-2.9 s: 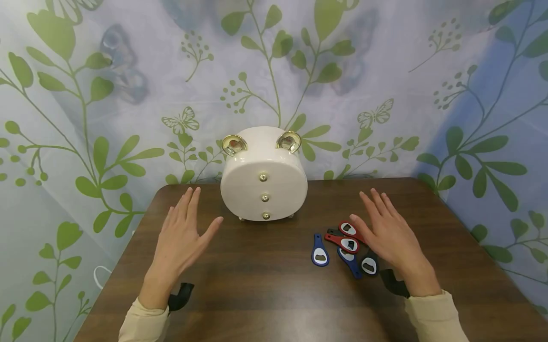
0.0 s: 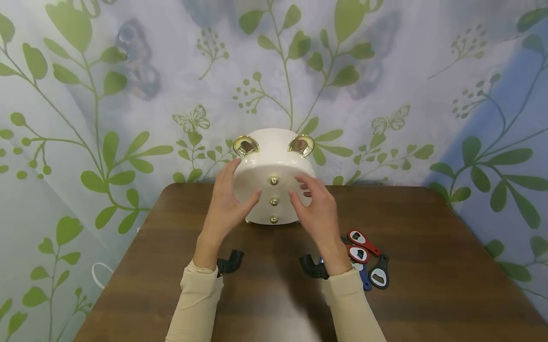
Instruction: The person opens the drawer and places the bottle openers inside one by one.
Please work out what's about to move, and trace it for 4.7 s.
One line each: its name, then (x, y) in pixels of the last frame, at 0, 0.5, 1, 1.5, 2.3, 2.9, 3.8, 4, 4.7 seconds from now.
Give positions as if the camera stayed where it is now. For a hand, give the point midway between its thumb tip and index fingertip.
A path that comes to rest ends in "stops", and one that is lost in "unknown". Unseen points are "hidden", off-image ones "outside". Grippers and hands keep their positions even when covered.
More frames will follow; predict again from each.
white top drawer with gold knob: (273, 177) (273, 177) (273, 177) (273, 177) (273, 177) (276, 180) (275, 187) stops
left hand: (254, 174) (258, 174) (260, 177) (260, 177) (260, 177) (260, 178) (260, 181) stops
right hand: (296, 185) (286, 183) (279, 183) (276, 182) (276, 185) (276, 192) (278, 203) (278, 205) (277, 211)

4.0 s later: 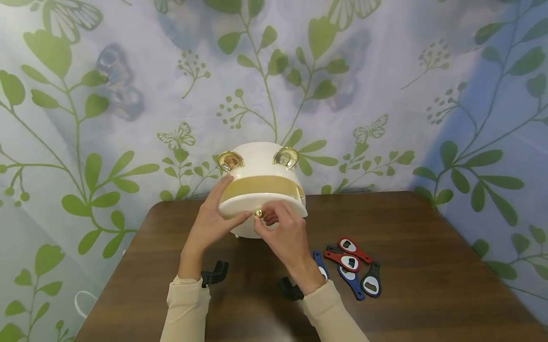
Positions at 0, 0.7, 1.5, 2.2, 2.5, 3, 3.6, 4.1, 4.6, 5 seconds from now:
right hand: (263, 217) (263, 223) (262, 226) (308, 201) (325, 199) (341, 201) (350, 211) (347, 226) (348, 237) (348, 244)

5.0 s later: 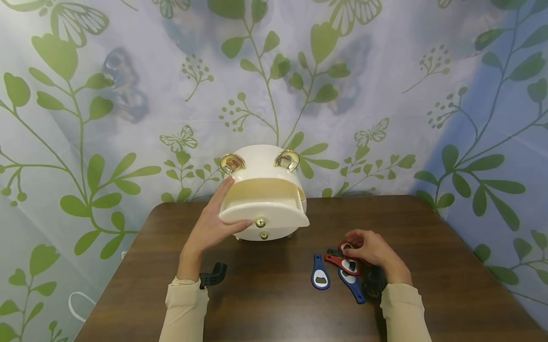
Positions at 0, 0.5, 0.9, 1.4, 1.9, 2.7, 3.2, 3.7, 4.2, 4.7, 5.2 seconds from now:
red bottle opener: (351, 251) (351, 250) (351, 249) (345, 239) (340, 223) (319, 211) (315, 207) (305, 199) (296, 196) (288, 193) (282, 192)
right hand: (349, 247) (350, 249) (349, 248) (344, 236) (341, 220) (319, 208) (314, 205) (307, 197) (299, 194) (292, 190) (286, 189)

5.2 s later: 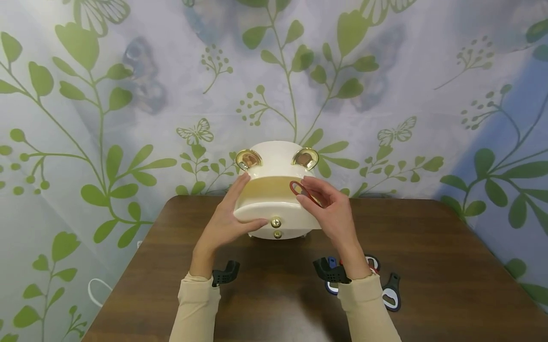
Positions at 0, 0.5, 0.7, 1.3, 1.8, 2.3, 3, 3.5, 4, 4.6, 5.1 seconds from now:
right hand: (305, 189) (304, 191) (304, 191) (311, 192) (321, 193) (334, 196) (349, 204) (352, 213) (353, 229) (347, 245) (343, 255)

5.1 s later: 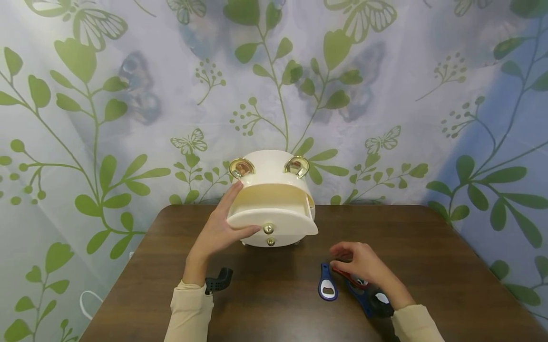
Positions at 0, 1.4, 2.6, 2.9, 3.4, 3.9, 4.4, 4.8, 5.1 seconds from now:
red bottle opener: (353, 277) (343, 269) (350, 260) (354, 256) (351, 250) (350, 240) (353, 229) (353, 223) (347, 219)
right hand: (335, 259) (335, 272) (340, 261) (340, 255) (340, 243) (338, 232) (339, 221) (334, 216) (332, 213)

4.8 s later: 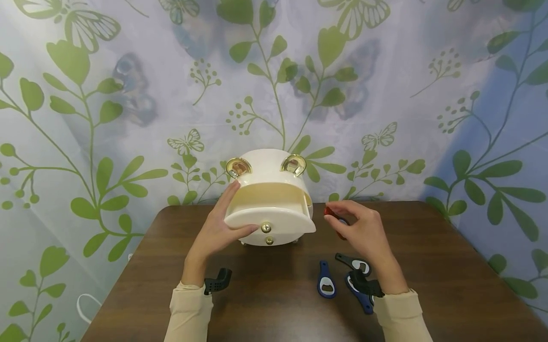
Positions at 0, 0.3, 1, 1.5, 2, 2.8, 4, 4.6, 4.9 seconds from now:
red bottle opener: (336, 218) (333, 215) (322, 211) (314, 206) (309, 203) (298, 202) hidden hidden hidden
right hand: (332, 213) (329, 211) (318, 206) (312, 203) (307, 203) (296, 201) (283, 201) (288, 203) (289, 204)

